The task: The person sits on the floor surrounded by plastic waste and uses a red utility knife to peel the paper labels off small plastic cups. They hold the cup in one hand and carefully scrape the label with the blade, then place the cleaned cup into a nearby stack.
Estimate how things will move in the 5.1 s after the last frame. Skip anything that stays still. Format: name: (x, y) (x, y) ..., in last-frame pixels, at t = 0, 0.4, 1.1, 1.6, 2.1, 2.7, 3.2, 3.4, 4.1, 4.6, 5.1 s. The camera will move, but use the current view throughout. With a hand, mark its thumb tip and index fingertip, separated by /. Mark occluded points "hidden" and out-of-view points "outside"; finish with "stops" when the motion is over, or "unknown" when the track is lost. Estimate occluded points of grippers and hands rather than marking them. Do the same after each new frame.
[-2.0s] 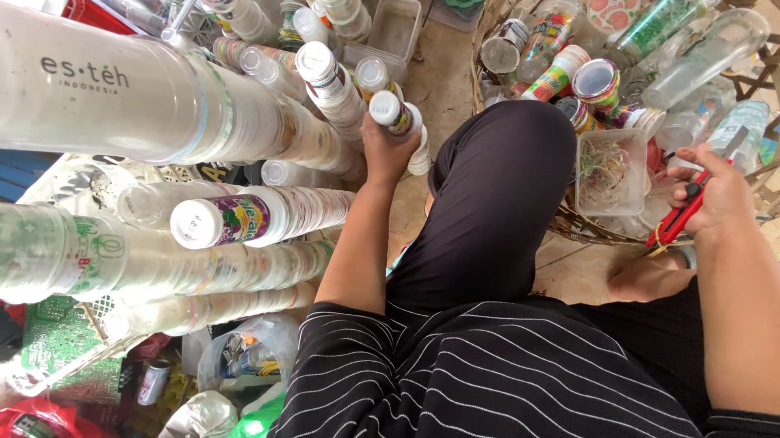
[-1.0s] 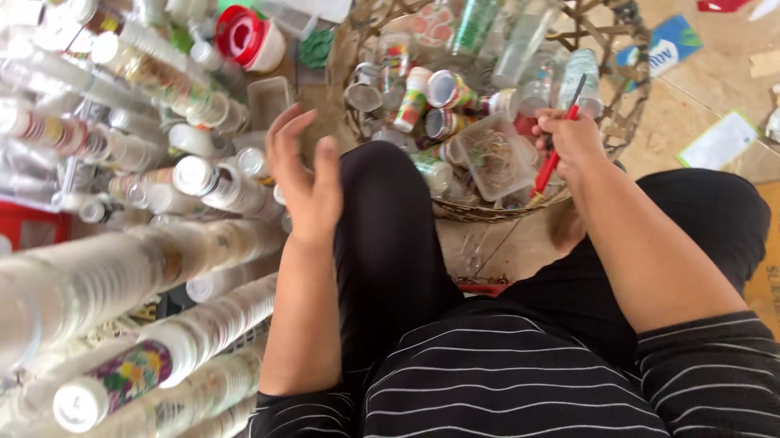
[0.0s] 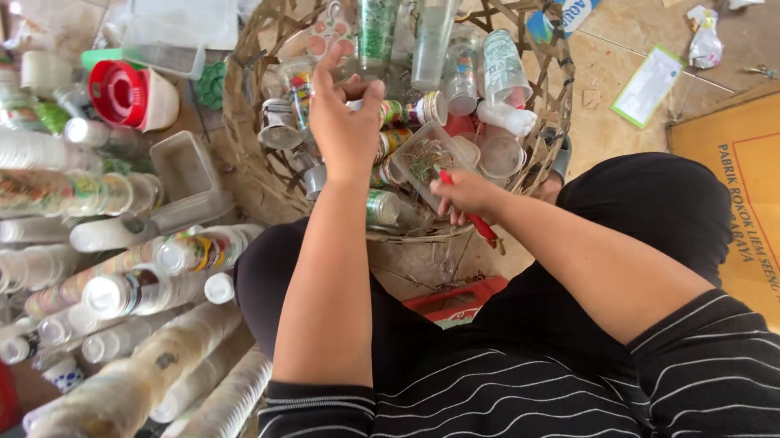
red utility knife: (467, 209) (466, 196) (474, 106) (458, 96) (454, 95) (468, 61) (499, 51) (507, 106) (524, 111) (541, 120) (528, 138)
stack of purple-labelled cups with colourful rims: (425, 109) (425, 109) (425, 109) (420, 104) (422, 102) (410, 75) (422, 95) (450, 138) (480, 141) (493, 149) (481, 160)
left hand: (379, 86)/(350, 59) (326, 45)/(311, 31) (318, 53)/(304, 36) (302, 57)/(289, 45) (300, 56)/(291, 47) (297, 51)/(293, 44) (457, 127)/(394, 48) (479, 161)/(452, 93) (468, 157)/(452, 100) (475, 150)/(457, 91) (441, 132)/(444, 82)
right hand: (435, 186)/(437, 194) (432, 188)/(433, 188) (468, 114)/(478, 121) (445, 108)/(451, 113) (445, 109)/(451, 109) (446, 65)/(451, 66) (467, 78)/(478, 71) (478, 134)/(482, 126) (490, 127)/(487, 115) (503, 122)/(501, 93) (544, 104)/(492, 90)

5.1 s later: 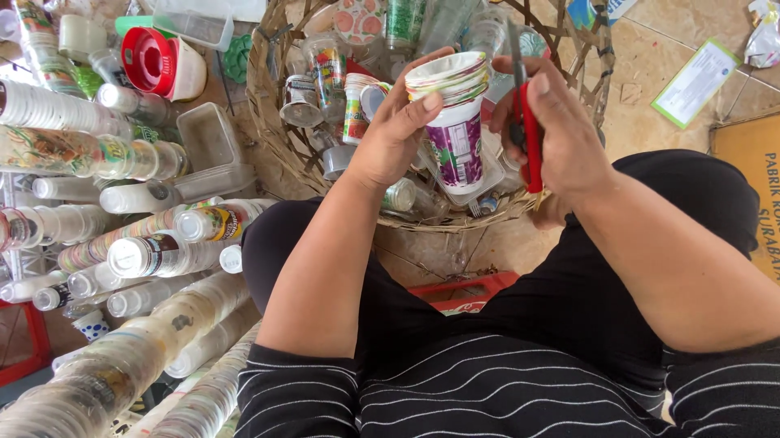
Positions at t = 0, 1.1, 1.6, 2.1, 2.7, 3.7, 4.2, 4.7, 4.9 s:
red utility knife: (528, 116) (486, 120) (492, 113) (492, 116) (494, 120) (491, 126) (499, 136) (508, 151) (509, 152)
stack of purple-labelled cups with colourful rims: (452, 122) (455, 91) (450, 97) (456, 105) (469, 112) (487, 120) (481, 122) (478, 127) (480, 128)
left hand: (437, 106)/(446, 54) (462, 120)/(428, 56) (465, 123)/(431, 65) (464, 134)/(438, 71) (460, 142)/(443, 77) (455, 124)/(433, 71) (459, 129)/(440, 72) (453, 131)/(441, 73) (458, 135)/(440, 77)
right hand: (545, 76)/(495, 64) (486, 130)/(481, 73) (492, 119)/(482, 66) (496, 113)/(478, 73) (501, 117)/(478, 82) (490, 125)/(477, 83) (497, 120)/(476, 79) (500, 116)/(473, 78) (502, 111)/(471, 85)

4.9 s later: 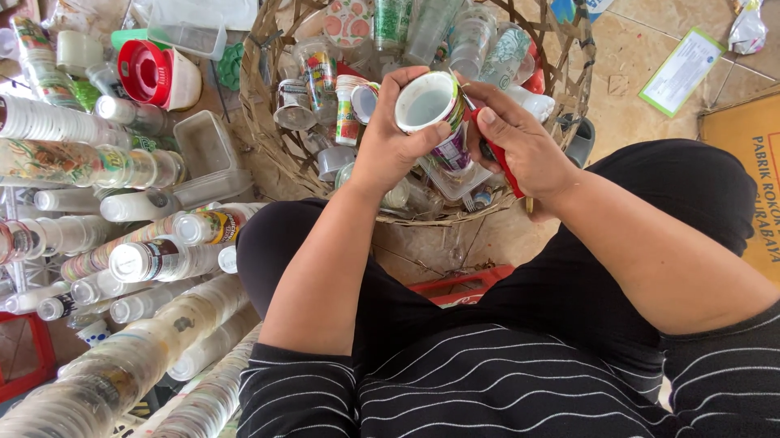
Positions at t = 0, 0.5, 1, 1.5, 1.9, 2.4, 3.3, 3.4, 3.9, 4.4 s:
red utility knife: (492, 146) (489, 143) (491, 145) (494, 147) (492, 146) (490, 152) (457, 129) (465, 140) (448, 126) (447, 125)
stack of purple-labelled cups with colourful rims: (436, 117) (435, 116) (438, 118) (434, 127) (433, 129) (419, 132) (423, 138) (421, 118) (416, 103) (409, 107)
left hand: (442, 132)/(423, 76) (441, 126)/(422, 75) (445, 131)/(424, 79) (439, 121)/(416, 76) (426, 118)/(428, 72) (373, 90)/(415, 61) (395, 108)/(384, 92) (412, 115)/(376, 95) (416, 118)/(378, 79) (418, 119)/(377, 92)
right hand: (482, 106)/(452, 83) (480, 107)/(452, 82) (482, 103)/(456, 83) (484, 101)/(461, 80) (486, 99)/(466, 84) (484, 114)/(474, 128) (458, 134)/(445, 90) (469, 128)/(449, 91) (455, 133)/(443, 81) (448, 131)/(437, 87)

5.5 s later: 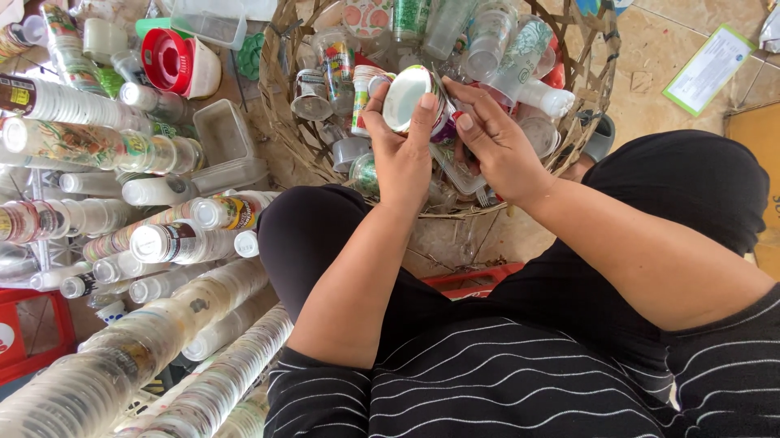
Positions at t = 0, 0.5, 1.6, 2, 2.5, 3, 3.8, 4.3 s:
red utility knife: (458, 119) (462, 119) (518, 117) (529, 112) (474, 118) (480, 136) (498, 141) (473, 121)
stack of purple-labelled cups with colourful rims: (420, 105) (423, 106) (442, 135) (439, 136) (441, 137) (440, 142) (439, 139) (443, 132)
left hand: (426, 106)/(390, 88) (431, 105)/(392, 84) (386, 89)/(434, 81) (395, 88)/(444, 90) (402, 99)/(430, 79) (399, 97)/(420, 92) (402, 96)/(426, 79) (435, 113)/(425, 79)
right hand: (461, 119)/(447, 85) (463, 116)/(448, 86) (492, 107)/(482, 98) (492, 104)/(505, 105) (473, 129)/(466, 78) (461, 152)/(461, 88) (489, 121)/(476, 73) (476, 133)/(466, 79)

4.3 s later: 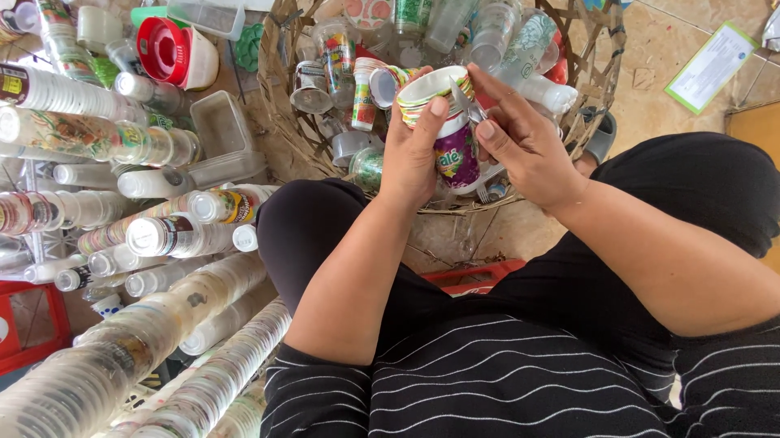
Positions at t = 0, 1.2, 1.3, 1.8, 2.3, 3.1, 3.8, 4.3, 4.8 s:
red utility knife: (477, 116) (480, 120) (481, 121) (481, 112) (478, 112) (485, 102) (508, 143) (509, 144) (481, 108)
stack of purple-labelled cups with colourful rims: (445, 127) (441, 109) (439, 107) (439, 106) (439, 106) (444, 104) (448, 114) stops
left hand: (438, 107)/(427, 72) (449, 113)/(403, 84) (450, 112)/(403, 84) (457, 113)/(400, 89) (457, 112)/(401, 88) (456, 114)/(409, 82) (443, 112)/(415, 71) (425, 113)/(428, 70) (445, 116)/(422, 75)
right hand: (479, 128)/(469, 72) (472, 132)/(470, 73) (472, 131)/(470, 72) (475, 123)/(472, 75) (475, 123)/(472, 76) (488, 111)/(476, 68) (497, 103)/(473, 66) (501, 101)/(474, 68) (487, 116)/(473, 72)

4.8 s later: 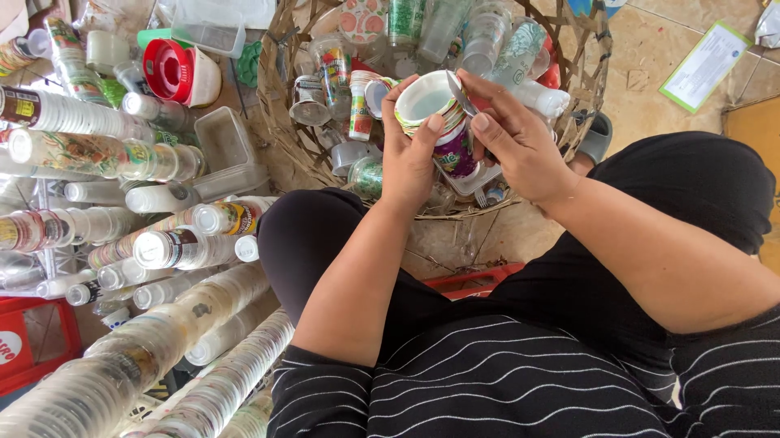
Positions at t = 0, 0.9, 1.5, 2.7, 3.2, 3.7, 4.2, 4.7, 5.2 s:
red utility knife: (470, 112) (468, 127) (459, 129) (459, 124) (463, 117) (466, 107) (486, 114) (471, 115) (505, 116)
stack of purple-labelled cups with colourful rims: (440, 122) (438, 133) (421, 111) (424, 103) (424, 108) (429, 108) (435, 118) (440, 129) (434, 135)
left hand: (436, 121)/(414, 83) (396, 104)/(417, 73) (416, 111)/(384, 89) (437, 114)/(387, 89) (445, 118)/(394, 97) (451, 117)/(401, 95) (403, 100)/(388, 78) (399, 101)/(422, 88) (409, 94)/(445, 101)
right hand: (476, 120)/(461, 78) (473, 134)/(456, 85) (461, 141)/(453, 91) (464, 135)/(451, 87) (463, 124)/(449, 88) (470, 108)/(453, 81) (483, 122)/(467, 70) (472, 130)/(458, 83) (471, 127)/(474, 115)

